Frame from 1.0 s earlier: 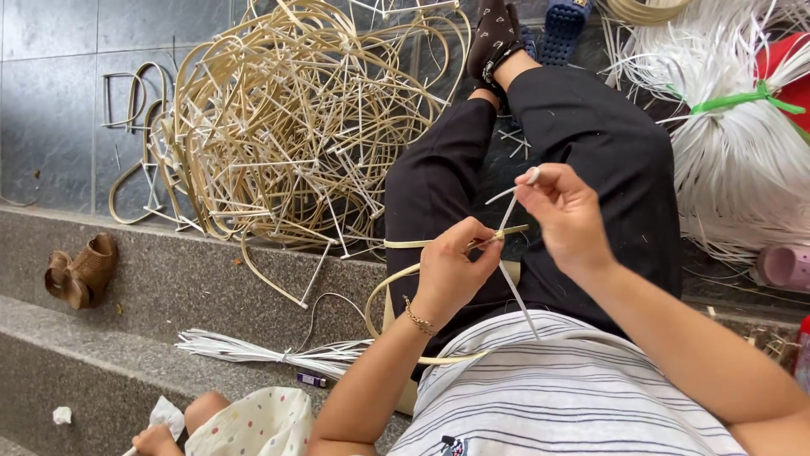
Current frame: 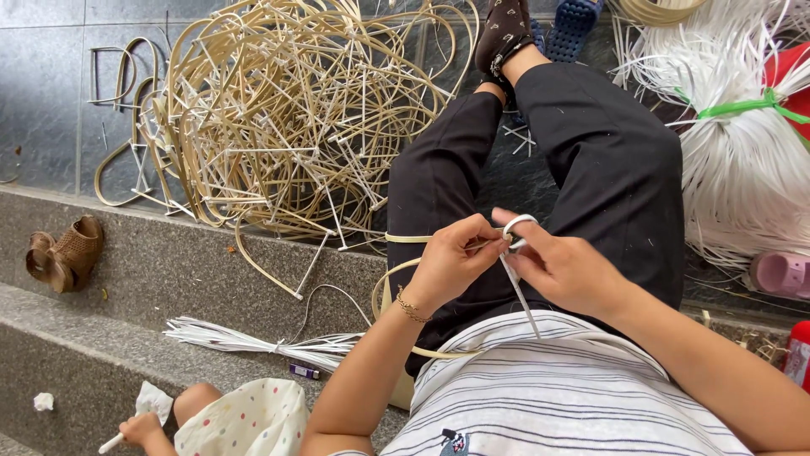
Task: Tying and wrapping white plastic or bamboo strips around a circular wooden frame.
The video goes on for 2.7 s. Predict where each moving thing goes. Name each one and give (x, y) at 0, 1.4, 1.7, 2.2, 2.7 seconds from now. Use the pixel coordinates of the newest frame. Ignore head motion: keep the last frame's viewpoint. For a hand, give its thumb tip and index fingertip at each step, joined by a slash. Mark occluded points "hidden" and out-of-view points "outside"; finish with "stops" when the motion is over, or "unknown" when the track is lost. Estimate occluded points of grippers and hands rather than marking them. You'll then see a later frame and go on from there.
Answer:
curved bamboo frame with white crossbar: (377, 317) (365, 310) (367, 309) (371, 313) (416, 338)
white plastic tying strip: (520, 220) (498, 265) (498, 269) (474, 291) (472, 288)
left hand: (505, 247)/(495, 246) (492, 254)/(499, 243) (490, 258)/(501, 248) (491, 249)/(498, 242) (501, 254)/(515, 232)
right hand: (520, 260)/(509, 216) (509, 254)/(491, 225) (507, 274)/(514, 268) (459, 366)/(491, 364) (662, 359)/(684, 348)

